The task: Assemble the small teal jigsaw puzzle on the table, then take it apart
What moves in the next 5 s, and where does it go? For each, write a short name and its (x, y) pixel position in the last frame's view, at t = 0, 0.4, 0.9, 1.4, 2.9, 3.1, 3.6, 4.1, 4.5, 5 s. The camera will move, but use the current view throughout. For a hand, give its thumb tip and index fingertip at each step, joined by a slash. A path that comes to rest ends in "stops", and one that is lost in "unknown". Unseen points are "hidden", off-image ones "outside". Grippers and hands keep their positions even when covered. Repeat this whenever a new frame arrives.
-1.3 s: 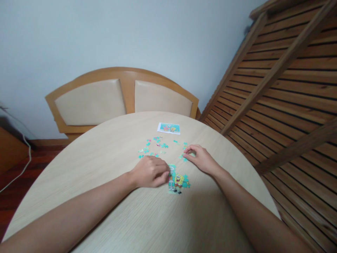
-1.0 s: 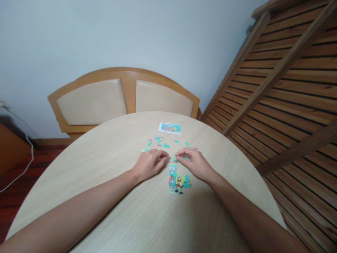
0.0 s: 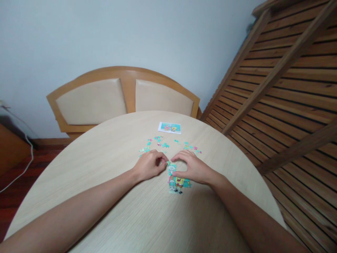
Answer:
left hand: (164, 163)/(167, 163) (164, 165)/(167, 165) (165, 165)/(167, 165) (166, 167)/(168, 167) (158, 156)/(160, 151) (158, 156)/(160, 152) (156, 153)/(157, 151) (146, 148)/(145, 150) (141, 149)/(142, 148) (138, 147)/(140, 148)
right hand: (173, 174)/(172, 163) (172, 177)/(171, 166) (172, 178)/(170, 168) (172, 178)/(169, 168) (188, 148)/(187, 151) (191, 146)/(190, 150) (192, 150)/(193, 153) (193, 154)/(193, 157) stops

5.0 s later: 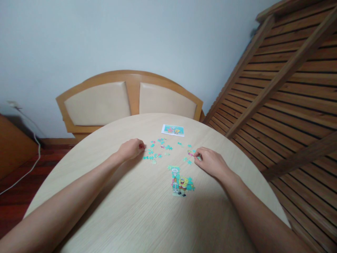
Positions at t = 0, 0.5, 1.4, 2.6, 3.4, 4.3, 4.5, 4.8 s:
assembled cartoon puzzle section: (182, 183) (182, 183) (182, 183) (180, 181) (179, 174) (176, 172) stops
teal and white puzzle piece: hidden (154, 162) (154, 162) (162, 162) (172, 167) hidden hidden hidden
left hand: (142, 149)/(144, 150) (143, 150)/(143, 151) (152, 164)/(153, 159) (162, 166)/(162, 163) (175, 175)/(176, 165) (173, 181)/(177, 171) (170, 177)/(178, 171) (173, 168)/(173, 169)
right hand: (197, 158)/(195, 159) (189, 160)/(187, 160) (190, 158)/(188, 157) (178, 179)/(175, 173) (180, 166)/(174, 165) (181, 176)/(181, 173) (180, 171)/(178, 172) (174, 168)/(177, 168)

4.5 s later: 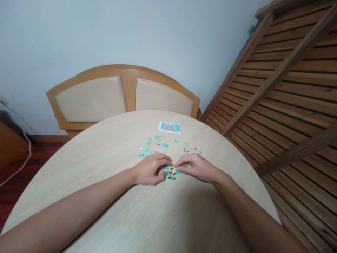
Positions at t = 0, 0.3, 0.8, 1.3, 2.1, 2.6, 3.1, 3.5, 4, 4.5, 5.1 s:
left hand: (165, 174)/(174, 168) (169, 165)/(169, 166) (158, 158)/(160, 159) (148, 149)/(150, 150) (143, 143)/(144, 144) (148, 147)/(150, 147) (145, 145)/(149, 137) (138, 141)/(140, 141) (140, 149)/(140, 150) (141, 156)/(140, 153) (143, 148)/(145, 148)
right hand: (176, 169)/(174, 169) (170, 166)/(173, 165) (191, 150)/(187, 149) (198, 149)/(195, 149) (199, 147)/(196, 147) (181, 156)/(178, 153) (178, 161)/(173, 156) stops

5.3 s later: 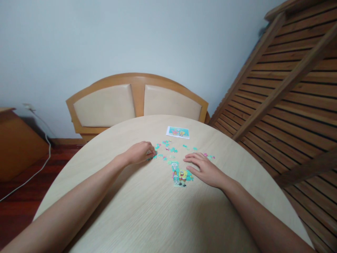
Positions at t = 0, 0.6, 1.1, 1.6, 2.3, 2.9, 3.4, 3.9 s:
assembled cartoon puzzle section: (182, 176) (182, 176) (182, 176) (182, 176) (182, 176) (188, 174) stops
pink and white puzzle piece: (167, 149) (167, 149) (167, 149) (167, 149) (169, 158) (172, 167) (176, 171) (177, 172)
left hand: (154, 154)/(155, 156) (153, 154)/(153, 155) (155, 155)/(156, 156) (159, 154)/(161, 151) (169, 163)/(170, 163) (173, 171)/(173, 167) (174, 171)/(176, 170) (176, 172)/(177, 174)
right hand: (187, 167)/(183, 162) (187, 167)/(183, 162) (187, 168)/(183, 162) (196, 155)/(194, 153) (182, 182)/(175, 172) (186, 179)/(180, 170) stops

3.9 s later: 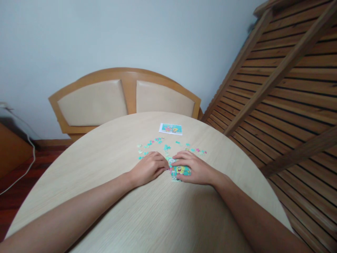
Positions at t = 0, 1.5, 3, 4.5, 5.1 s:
pink puzzle piece: (187, 152) (187, 152) (188, 156) (176, 167) hidden
pink and teal puzzle piece: (151, 142) (151, 142) (161, 156) hidden hidden
left hand: (168, 169)/(170, 171) (166, 172)/(172, 173) (159, 157)/(163, 154) (171, 171)/(176, 168) (169, 172)/(168, 171)
right hand: (177, 176)/(171, 167) (188, 152)/(188, 153) (189, 155)/(189, 154) (177, 163)/(176, 158) (176, 179)/(171, 166)

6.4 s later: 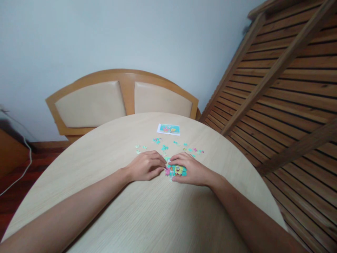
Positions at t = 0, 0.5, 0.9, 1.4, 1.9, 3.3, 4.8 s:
teal puzzle piece with pink edge: (202, 151) (202, 151) (202, 151) (202, 151) (191, 149) (169, 168) hidden
right hand: (173, 181)/(168, 166) (196, 149)/(192, 149) (204, 151)/(203, 151) (204, 153)/(204, 153) (192, 151)/(190, 149) (172, 165)/(168, 162) (195, 150)/(195, 149)

